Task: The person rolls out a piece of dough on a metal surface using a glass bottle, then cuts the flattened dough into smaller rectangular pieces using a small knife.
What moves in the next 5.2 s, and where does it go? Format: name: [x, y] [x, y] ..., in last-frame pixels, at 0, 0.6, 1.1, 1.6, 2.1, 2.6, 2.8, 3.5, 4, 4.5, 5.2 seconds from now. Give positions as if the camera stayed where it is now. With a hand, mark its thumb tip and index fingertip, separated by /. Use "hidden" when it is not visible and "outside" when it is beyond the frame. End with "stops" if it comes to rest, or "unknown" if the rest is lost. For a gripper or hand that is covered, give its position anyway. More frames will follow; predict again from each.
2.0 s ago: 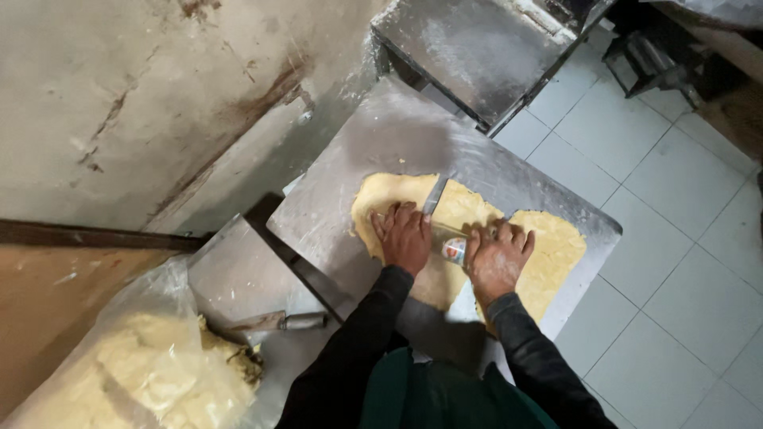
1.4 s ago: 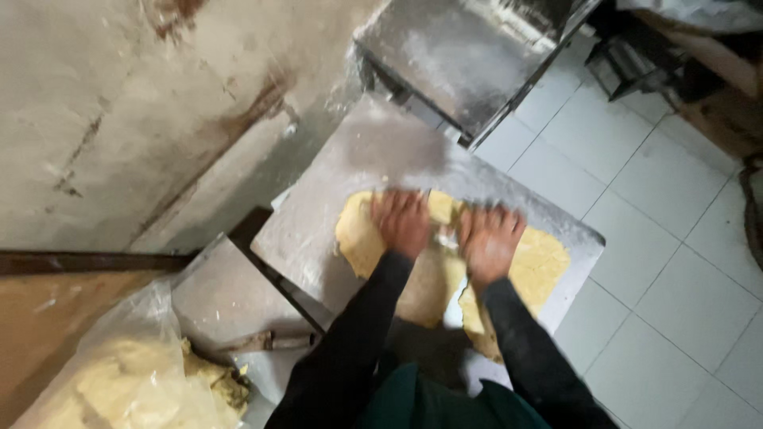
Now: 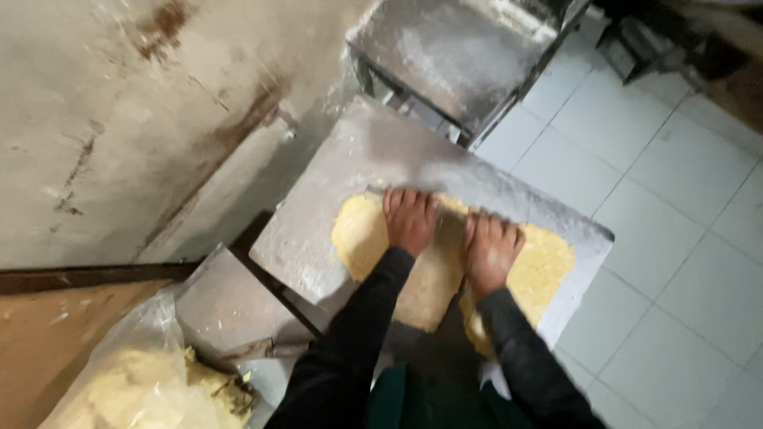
clear glass bottle: [446, 217] [448, 208] [445, 252] [422, 297] [416, 299] [406, 327] [405, 321] [365, 239] [370, 196] [374, 226] [380, 197]
left hand: [437, 203]/[429, 197] [439, 188]/[431, 187] [430, 215]/[421, 222] [407, 299]/[401, 281] [402, 295]/[395, 287] [404, 340]/[388, 301] [388, 329]/[393, 289] [361, 231]/[356, 222] [349, 165]/[348, 175] [363, 202]/[360, 201] [369, 152]/[366, 157]
right hand: [468, 226]/[477, 217] [468, 204]/[482, 191] [458, 215]/[475, 188] [444, 311]/[465, 281] [440, 295]/[449, 283] [436, 345]/[437, 320] [427, 357]/[434, 313] [377, 248]/[389, 230] [385, 179]/[397, 181] [393, 230]/[406, 218] [400, 172]/[412, 166]

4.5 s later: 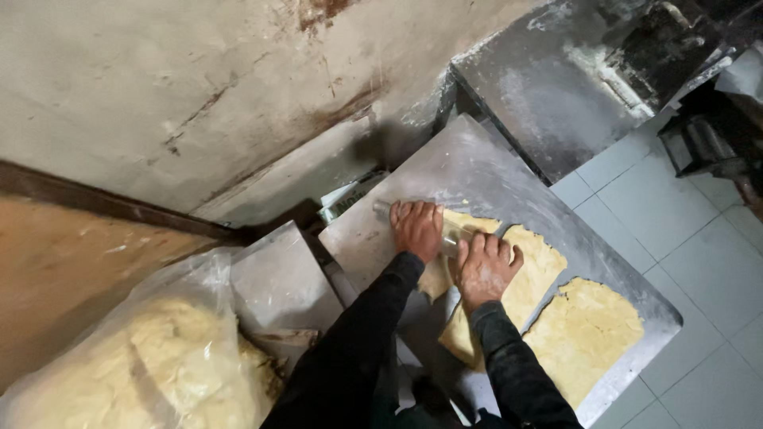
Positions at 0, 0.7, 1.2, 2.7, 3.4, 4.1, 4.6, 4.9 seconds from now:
clear glass bottle: [444, 235] [453, 207] [446, 232] [440, 245] [419, 268] [433, 244] [449, 237] [454, 210]
left hand: [439, 208]/[434, 206] [456, 162]/[448, 164] [438, 191]/[432, 193] [446, 213]/[439, 214] [424, 281]/[418, 253] [416, 255]/[437, 228] [456, 220]/[447, 220] [465, 165]/[455, 176]
right hand: [463, 243]/[478, 235] [485, 189]/[495, 186] [472, 196]/[488, 179] [457, 244]/[465, 233] [429, 292]/[446, 269] [450, 284]/[460, 247] [473, 228]/[480, 232] [491, 183]/[499, 186]

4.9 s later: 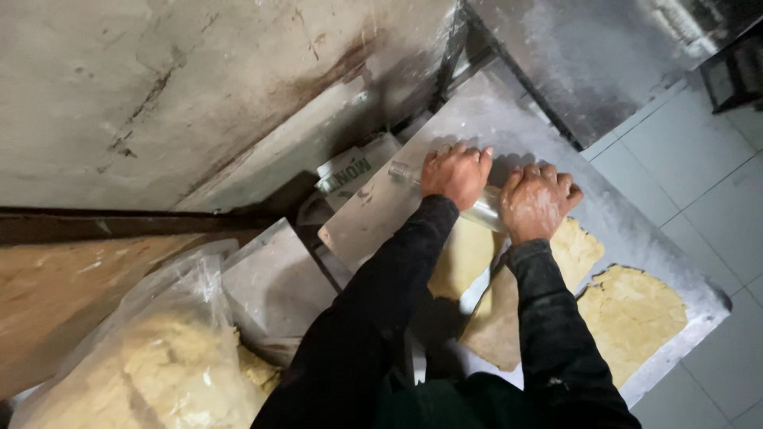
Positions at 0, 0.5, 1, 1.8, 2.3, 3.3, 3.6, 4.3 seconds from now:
clear glass bottle: [475, 204] [458, 210] [481, 197] [486, 192] [482, 201] [456, 242] [438, 274] [478, 280]
left hand: [488, 154]/[474, 164] [456, 177]/[449, 173] [491, 173]/[480, 163] [487, 178]/[477, 173] [489, 187]/[482, 173] [439, 209]/[434, 204] [421, 260]/[413, 247] [466, 275]/[465, 247]
right hand: [517, 173]/[526, 173] [482, 198]/[498, 194] [501, 185]/[514, 176] [500, 186]/[510, 179] [497, 192]/[516, 168] [490, 224]/[501, 199] [450, 293]/[475, 267] [482, 331]/[515, 318]

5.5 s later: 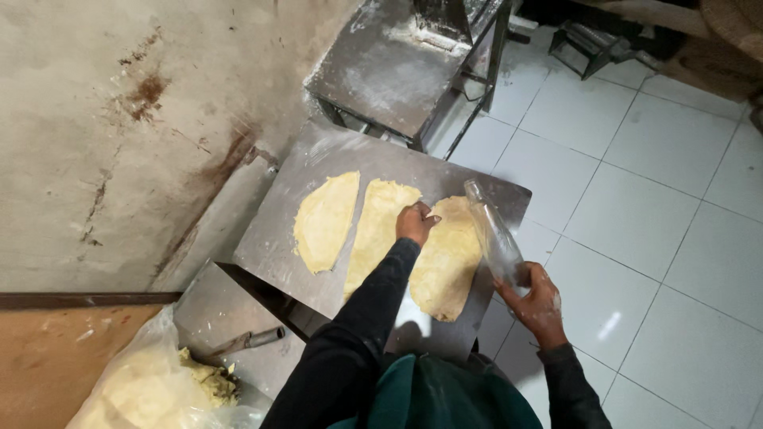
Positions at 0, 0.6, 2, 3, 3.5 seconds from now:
clear glass bottle: [496, 236] [499, 200] [435, 252] [463, 236] [434, 223]
left hand: [438, 220]/[427, 216] [451, 204]/[452, 208] [424, 261]/[419, 237] [458, 200]/[451, 195] [373, 263]/[373, 261]
right hand: [497, 285]/[517, 271] [497, 254]/[520, 242] [456, 257]/[471, 237] [468, 223]/[484, 210] [435, 258]/[454, 232]

